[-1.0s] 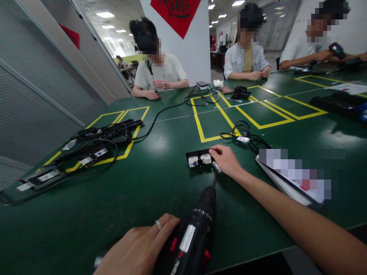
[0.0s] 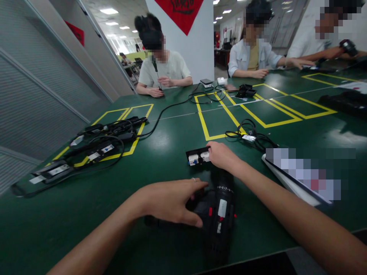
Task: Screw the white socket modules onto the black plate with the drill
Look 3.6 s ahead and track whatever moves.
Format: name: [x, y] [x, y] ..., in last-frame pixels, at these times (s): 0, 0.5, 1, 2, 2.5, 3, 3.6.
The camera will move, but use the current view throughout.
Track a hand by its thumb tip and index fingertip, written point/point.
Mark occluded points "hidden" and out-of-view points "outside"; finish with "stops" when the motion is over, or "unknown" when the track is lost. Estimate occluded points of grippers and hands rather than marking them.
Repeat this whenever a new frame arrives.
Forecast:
small black clip: [200, 160] [199, 162] [198, 164] [143, 180] stops
left hand: [202, 220]/[210, 186] [197, 165]/[196, 157] [196, 168]/[199, 158] [143, 173]/[157, 160] [191, 165]/[196, 157] [190, 164]/[194, 159] [198, 165]/[195, 153]

